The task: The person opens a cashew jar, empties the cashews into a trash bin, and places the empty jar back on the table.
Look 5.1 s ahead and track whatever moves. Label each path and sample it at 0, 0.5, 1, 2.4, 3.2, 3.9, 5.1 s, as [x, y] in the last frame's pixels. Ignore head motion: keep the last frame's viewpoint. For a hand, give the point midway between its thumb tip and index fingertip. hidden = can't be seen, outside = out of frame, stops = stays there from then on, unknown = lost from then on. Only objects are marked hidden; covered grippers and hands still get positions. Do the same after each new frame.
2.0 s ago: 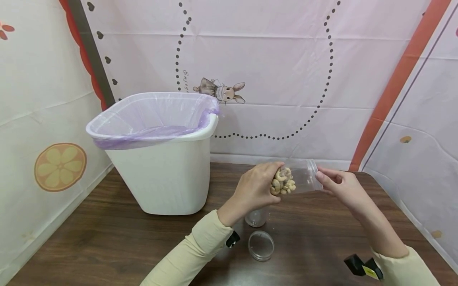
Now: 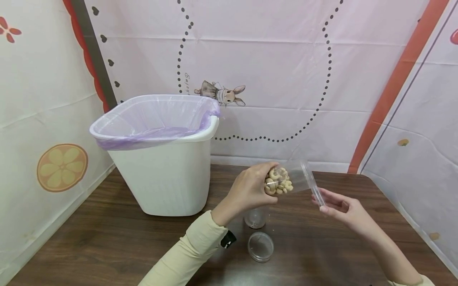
clear plastic cashew jar: [288, 178] [285, 176] [283, 177] [283, 178] [273, 175] [257, 170] [225, 158]
clear round jar lid: [318, 196] [301, 221] [294, 232] [288, 244] stops
cashews: [278, 182] [274, 180] [273, 181] [272, 181] [263, 177] [248, 175] [216, 166]
left hand: [276, 182] [272, 180] [270, 180] [269, 181] [261, 178] [247, 176] [219, 167]
right hand: [316, 199] [298, 220] [291, 231] [283, 243] [285, 221] [284, 189] [255, 147]

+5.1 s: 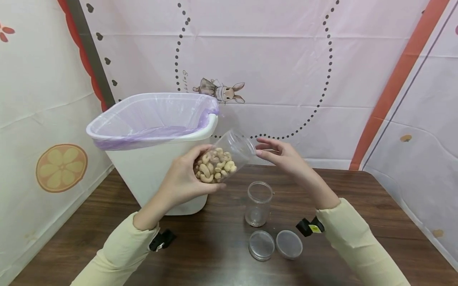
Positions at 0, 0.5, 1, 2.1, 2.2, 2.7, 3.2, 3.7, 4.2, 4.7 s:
clear plastic cashew jar: [224, 157] [209, 151] [193, 144] [145, 108] [141, 105] [130, 89] [126, 85] [124, 86] [126, 88] [134, 95]
cashews: [215, 165] [198, 162] [183, 156] [135, 122] [131, 117] [121, 101] [117, 94] [114, 93] [115, 95] [124, 100]
left hand: [217, 167] [202, 164] [187, 158] [140, 125] [137, 120] [124, 106] [117, 94] [112, 92] [110, 93] [118, 99]
right hand: [254, 146] [241, 132] [227, 119] [209, 104] [209, 104] [208, 102] [205, 101] [202, 104] [198, 107] [202, 109]

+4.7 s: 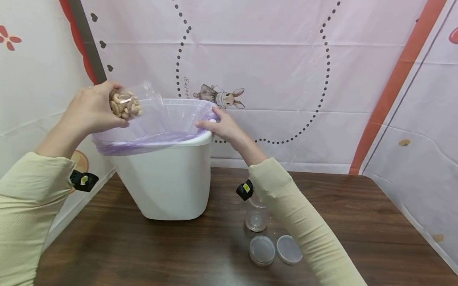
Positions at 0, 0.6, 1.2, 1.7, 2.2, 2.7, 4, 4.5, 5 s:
clear plastic cashew jar: [136, 101] [142, 107] [143, 111] [143, 112] [144, 113] [145, 114] [142, 112] [143, 115] [144, 116]
cashews: [126, 106] [138, 113] [138, 114] [138, 115] [141, 117] [146, 119] [140, 116] stops

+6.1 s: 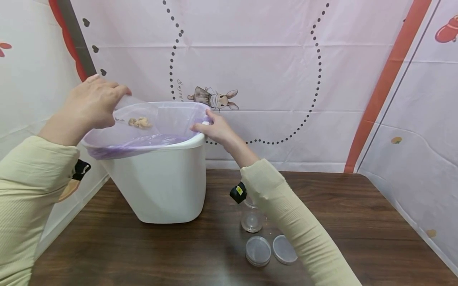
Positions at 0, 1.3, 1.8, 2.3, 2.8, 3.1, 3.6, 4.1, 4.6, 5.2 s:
clear plastic cashew jar: [135, 114] [139, 113] [140, 112] [143, 106] [150, 103] [152, 99] [158, 84] [170, 74] [209, 91] [240, 118]
left hand: [115, 104] [119, 102] [117, 103] [123, 101] [133, 103] [138, 101] [149, 92] [168, 91] [207, 107] [239, 134]
right hand: [197, 117] [198, 117] [198, 116] [204, 120] [215, 123] [221, 122] [239, 120] [259, 121] [275, 128] [291, 140]

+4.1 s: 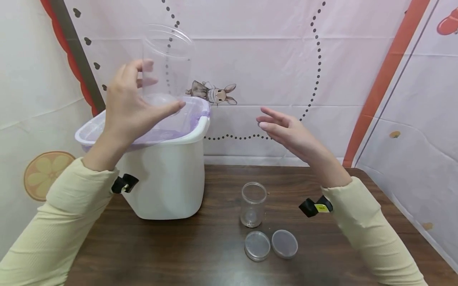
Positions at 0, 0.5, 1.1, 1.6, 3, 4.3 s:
clear plastic cashew jar: [166, 68] [208, 86] [240, 113] [262, 137] [299, 190] [288, 203]
left hand: [164, 86] [205, 102] [238, 130] [261, 152] [295, 197] [282, 210]
right hand: [259, 117] [275, 124] [291, 136] [301, 148] [310, 187] [304, 206]

